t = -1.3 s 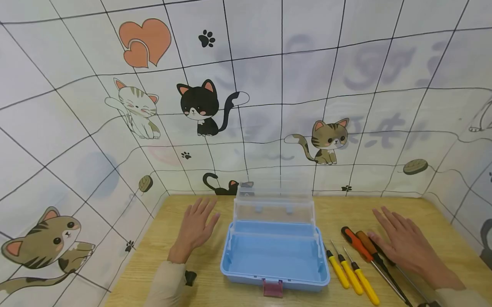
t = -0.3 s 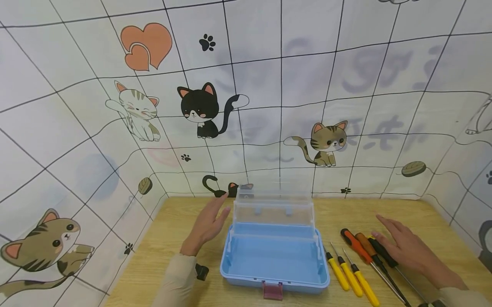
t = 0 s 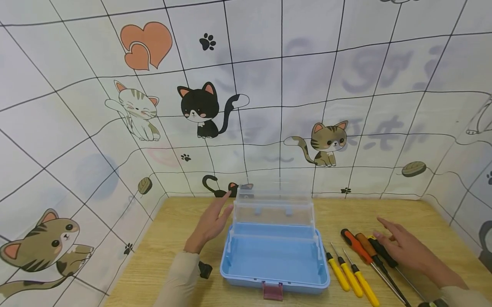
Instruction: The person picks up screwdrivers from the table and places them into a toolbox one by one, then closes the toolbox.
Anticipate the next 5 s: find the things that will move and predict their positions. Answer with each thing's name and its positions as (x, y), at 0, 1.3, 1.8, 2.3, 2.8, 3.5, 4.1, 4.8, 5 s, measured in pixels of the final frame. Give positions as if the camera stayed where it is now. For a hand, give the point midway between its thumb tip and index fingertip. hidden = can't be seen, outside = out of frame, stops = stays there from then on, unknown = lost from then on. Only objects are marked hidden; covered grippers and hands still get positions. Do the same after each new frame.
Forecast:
black screwdriver with yellow cap: (384, 253) (384, 253) (384, 253) (384, 253) (390, 253) (391, 248) (387, 240) (363, 216) (356, 214)
left hand: (234, 200) (239, 194) (242, 194) stops
right hand: (380, 226) (374, 238) (378, 241) (378, 239) (381, 237) (383, 233) (380, 226) (357, 207) (350, 205)

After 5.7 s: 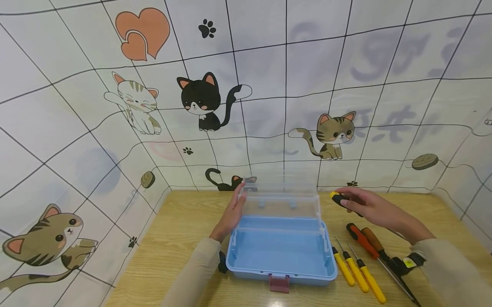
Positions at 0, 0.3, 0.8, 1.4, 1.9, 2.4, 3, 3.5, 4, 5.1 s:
black screwdriver with yellow cap: (349, 206) (344, 204) (330, 204) (316, 213) (304, 217) (288, 224) (271, 232) (266, 241) (265, 250) (270, 264)
right hand: (341, 199) (337, 198) (326, 200) (312, 208) (299, 212) (282, 220) (266, 229) (262, 239) (260, 249) (265, 262)

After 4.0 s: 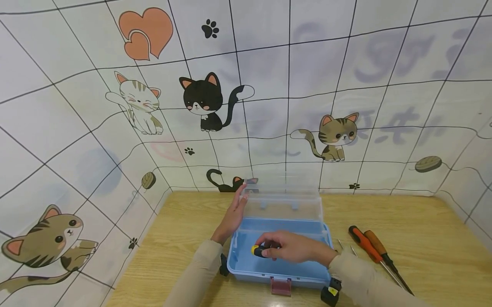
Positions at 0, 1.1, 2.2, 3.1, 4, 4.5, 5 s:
black screwdriver with yellow cap: (267, 252) (272, 266) (272, 270) (274, 270) stops
right hand: (262, 251) (267, 264) (267, 268) (269, 266) (269, 264) (270, 262) (274, 260)

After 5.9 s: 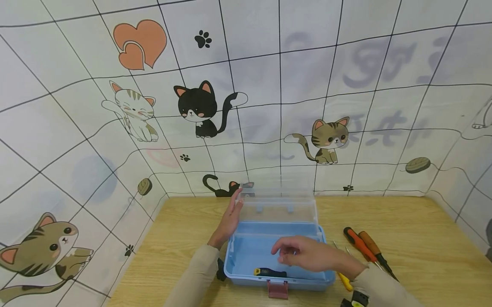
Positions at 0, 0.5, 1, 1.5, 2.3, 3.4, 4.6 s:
right hand: (279, 257) (290, 250) (307, 241) (329, 231) (362, 222) (372, 228) (367, 237)

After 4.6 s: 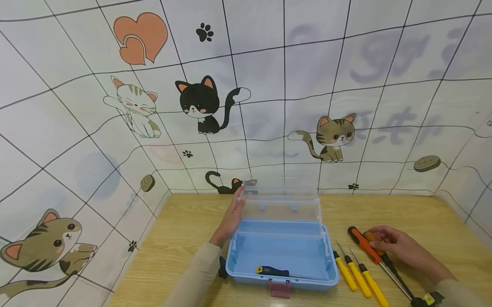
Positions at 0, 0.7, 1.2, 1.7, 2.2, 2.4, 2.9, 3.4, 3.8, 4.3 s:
screwdriver with brown wooden handle: (379, 247) (381, 245) (383, 242) (385, 240) (387, 238) (386, 237) (385, 235) (385, 234) (383, 234) (381, 228)
right hand: (373, 237) (375, 234) (379, 232) (380, 229) (383, 227) (383, 226) (383, 225) (382, 224) (381, 223) (379, 217)

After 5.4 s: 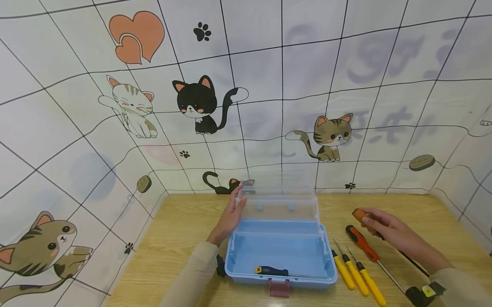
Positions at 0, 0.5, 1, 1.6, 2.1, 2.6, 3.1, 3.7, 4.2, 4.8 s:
screwdriver with brown wooden handle: (368, 223) (358, 220) (340, 217) (326, 218) (315, 219) (306, 219) (298, 220) (288, 221) (282, 224) (274, 228)
right hand: (365, 213) (355, 213) (337, 211) (323, 212) (311, 214) (301, 216) (293, 216) (281, 219) (275, 222) (267, 227)

